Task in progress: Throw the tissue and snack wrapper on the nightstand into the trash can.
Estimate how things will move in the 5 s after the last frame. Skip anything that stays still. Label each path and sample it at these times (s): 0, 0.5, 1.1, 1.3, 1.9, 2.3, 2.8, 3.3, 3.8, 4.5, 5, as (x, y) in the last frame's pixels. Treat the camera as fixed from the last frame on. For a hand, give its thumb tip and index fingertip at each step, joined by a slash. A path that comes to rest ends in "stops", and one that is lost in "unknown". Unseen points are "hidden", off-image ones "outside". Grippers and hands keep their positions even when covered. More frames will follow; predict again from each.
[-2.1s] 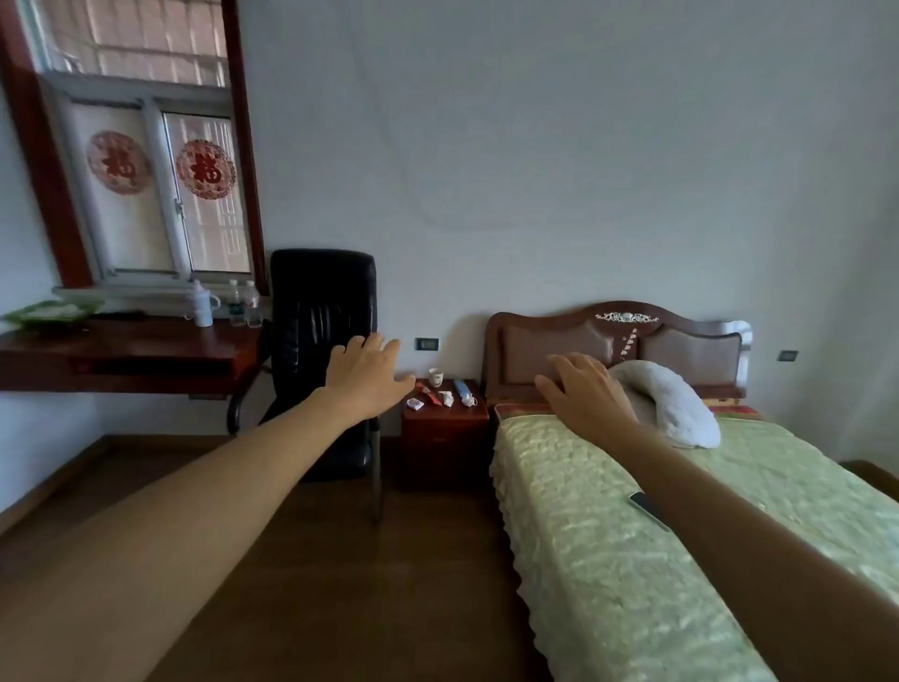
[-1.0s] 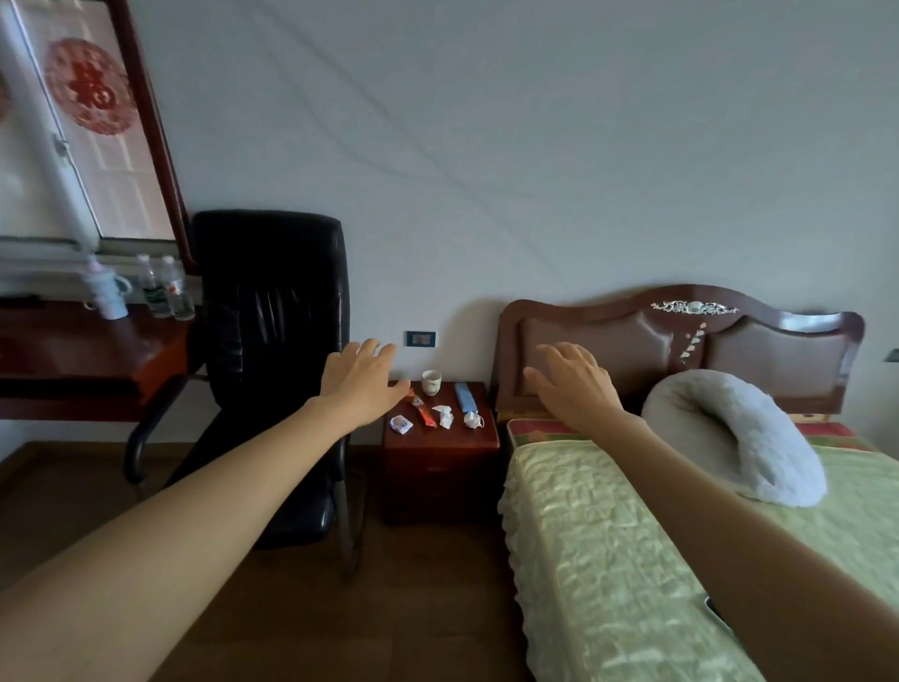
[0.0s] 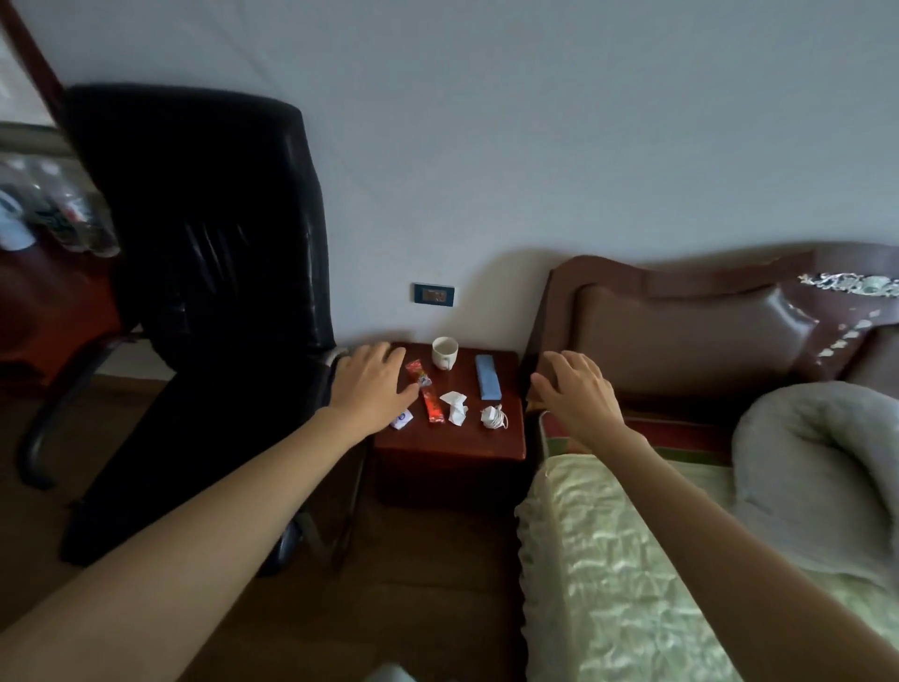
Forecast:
crumpled white tissue: (455, 408) (455, 408) (455, 408) (455, 408) (455, 408) (463, 404) (422, 393) (384, 425) (373, 442) (202, 672) outside
red snack wrapper: (427, 392) (427, 392) (427, 392) (427, 392) (427, 392) (427, 392) (427, 392) (425, 390) (415, 393) (276, 501) (48, 575)
left hand: (418, 381)/(400, 344) (422, 366)/(412, 346) (439, 365)/(428, 352) (447, 377)/(435, 366) (467, 415)/(458, 394) (461, 412)/(462, 397) (423, 393)/(417, 393) (385, 423)/(379, 420) (375, 444)/(368, 440) (206, 675)/(192, 678) outside
right hand: (537, 372)/(550, 349) (509, 352)/(519, 340) (496, 359)/(503, 351) (495, 371)/(499, 366) (493, 397)/(494, 391) (490, 390)/(491, 388) (450, 390)/(448, 380) (424, 403)/(433, 388) (436, 394)/(432, 388) (322, 489)/(315, 478) (106, 542)/(100, 537)

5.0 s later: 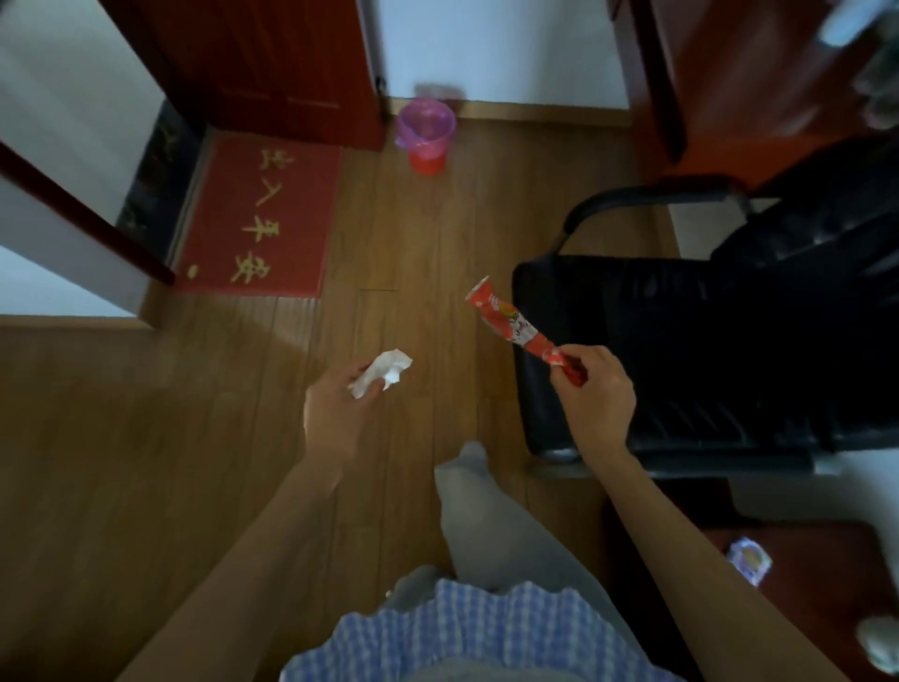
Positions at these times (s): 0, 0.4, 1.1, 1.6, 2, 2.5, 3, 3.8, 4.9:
crumpled white tissue: (382, 371) (378, 233) (336, 61) (367, 4) (395, 8) (415, 61) (423, 104) (422, 91) hidden
red snack wrapper: (521, 330) (496, 191) (429, 32) outside outside (458, 49) (450, 92) (426, 97) hidden
left hand: (384, 370)/(382, 366) (375, 231)/(364, 228) (336, 55)/(334, 47) outside/(366, 2) (394, 6)/(396, 6) (412, 58)/(414, 59) (422, 101)/(419, 103) (405, 77)/(404, 74) outside
right hand: (555, 364)/(559, 356) (532, 218)/(536, 207) (451, 52)/(455, 46) outside (462, 6)/(466, 4) (465, 53)/(468, 54) (458, 94)/(460, 95) (428, 86)/(435, 93) outside

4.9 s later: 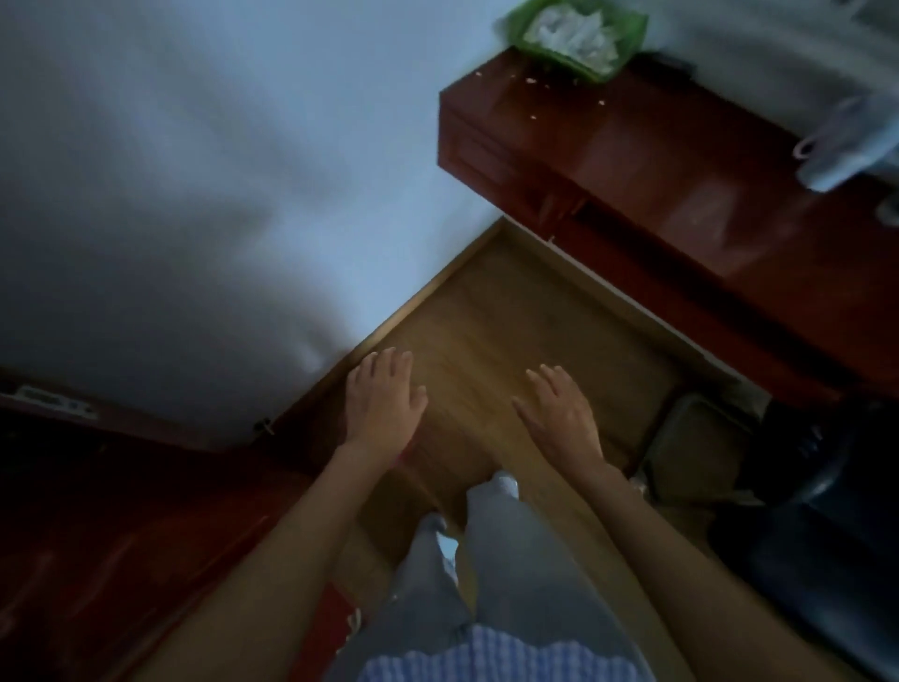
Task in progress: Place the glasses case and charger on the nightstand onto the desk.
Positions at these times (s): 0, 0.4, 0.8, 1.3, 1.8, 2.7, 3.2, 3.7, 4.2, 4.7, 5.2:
left hand: (423, 383)/(406, 349) (597, 469)/(592, 418) outside outside outside outside outside outside outside outside outside
right hand: (515, 397)/(529, 369) (750, 543)/(779, 514) outside outside outside outside outside outside outside outside outside

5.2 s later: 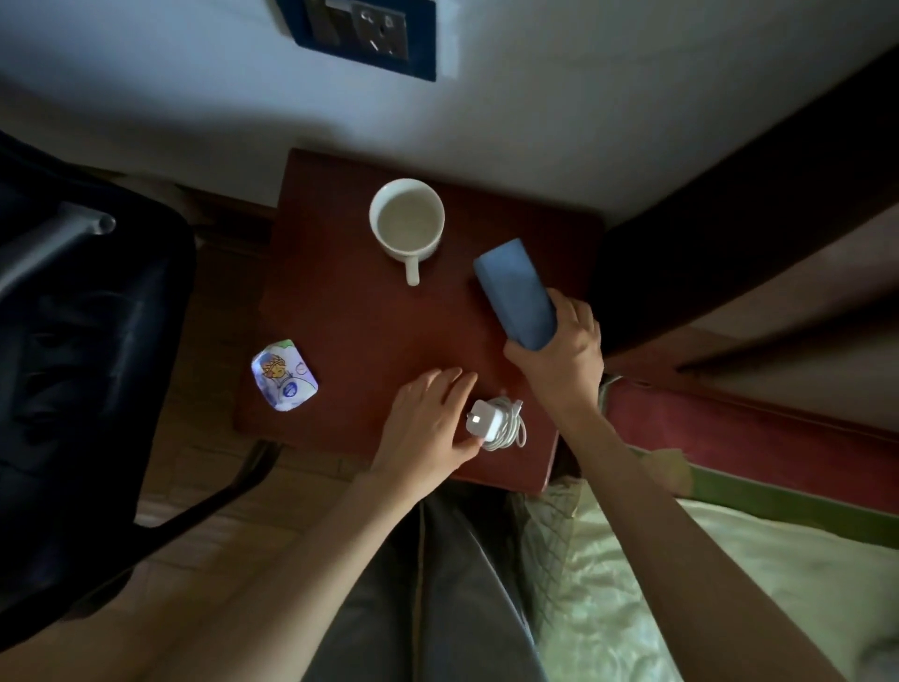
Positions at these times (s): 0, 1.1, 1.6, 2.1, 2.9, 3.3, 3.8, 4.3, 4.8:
blue glasses case: (515, 294) (388, 418) outside hidden hidden hidden hidden hidden hidden
white charger with coiled cable: (496, 422) (269, 518) outside hidden hidden hidden hidden hidden hidden
left hand: (478, 441)/(469, 379) (302, 538)/(253, 474) outside unknown
right hand: (508, 344)/(550, 291) (416, 494)/(435, 386) outside unknown

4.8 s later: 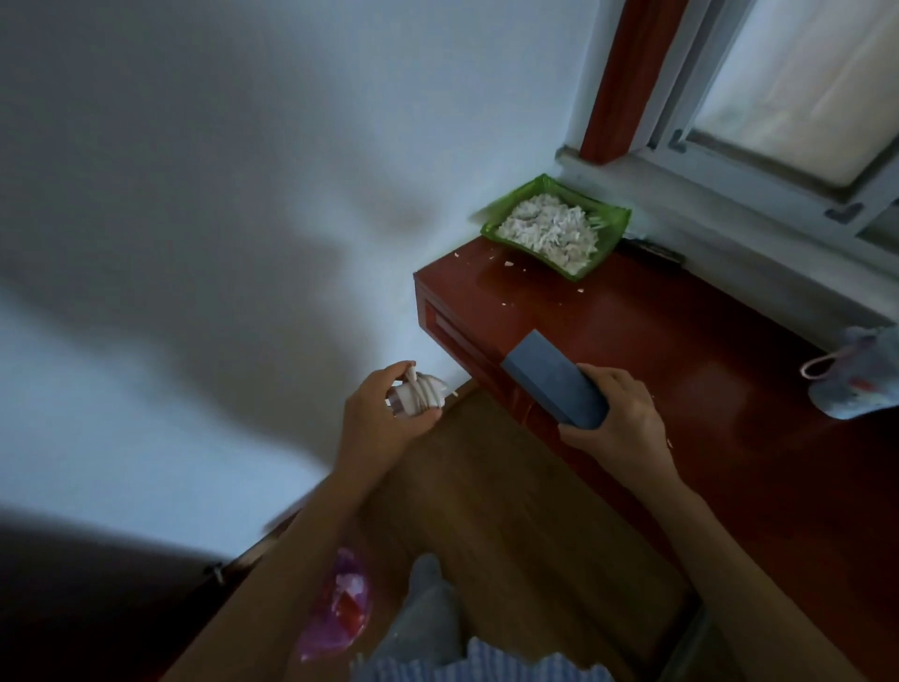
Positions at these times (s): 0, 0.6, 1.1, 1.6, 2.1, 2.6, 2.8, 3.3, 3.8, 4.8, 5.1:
blue glasses case: (555, 381) (518, 274) (500, 279) (487, 273) stops
white charger with coiled cable: (419, 394) (445, 290) (463, 281) (450, 271) (458, 274) (544, 303) (580, 304) (654, 286) (648, 275) stops
left hand: (440, 407)/(415, 364) (459, 301)/(444, 271) (478, 291)/(462, 264) (463, 282)/(449, 255) (468, 283)/(459, 259) (549, 313)/(553, 289) (586, 316)/(592, 293) (662, 296)/(656, 277) (654, 286)/(649, 266) (634, 284)/(646, 262) (603, 321)/(619, 305)
right hand: (557, 429)/(581, 364) (524, 304)/(538, 264) (510, 302)/(519, 271) (496, 298)/(506, 272) (492, 293)/(509, 277) (585, 350)/(623, 347) (597, 372)/(641, 365) (597, 376)/(641, 367) (599, 376)/(630, 387) (604, 370)/(644, 362) (628, 365)/(660, 367)

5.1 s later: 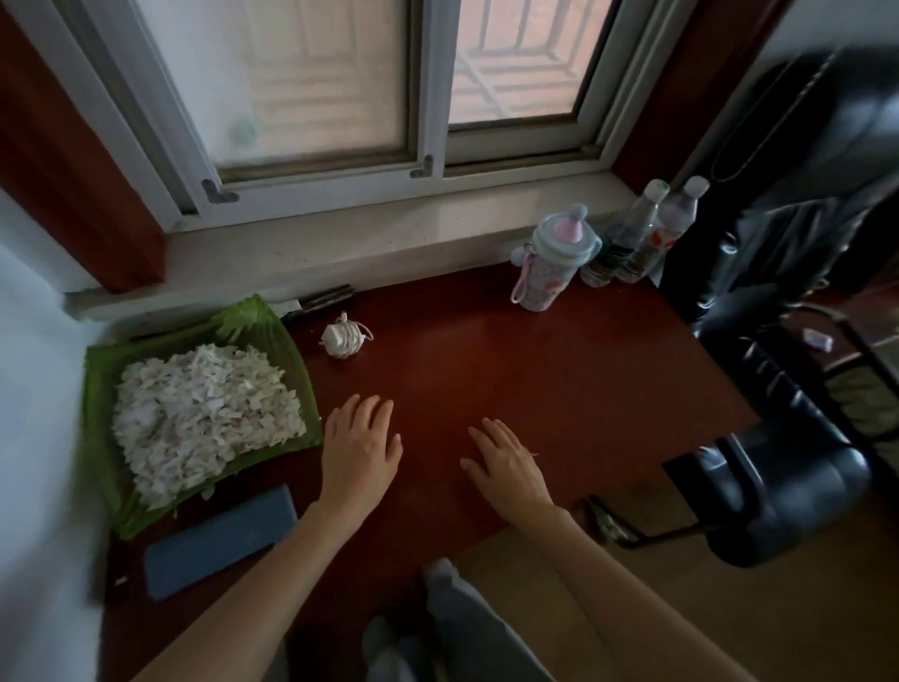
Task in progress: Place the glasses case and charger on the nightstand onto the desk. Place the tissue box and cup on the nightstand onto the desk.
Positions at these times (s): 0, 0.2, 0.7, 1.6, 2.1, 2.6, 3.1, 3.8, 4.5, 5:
left hand: (393, 441)/(384, 408) (410, 459)/(401, 425) (622, 475)/(607, 435) outside outside outside outside outside outside (833, 335)/(810, 324)
right hand: (463, 455)/(474, 419) (506, 466)/(515, 435) (751, 500)/(747, 472) outside outside outside outside outside outside (868, 295)/(855, 285)

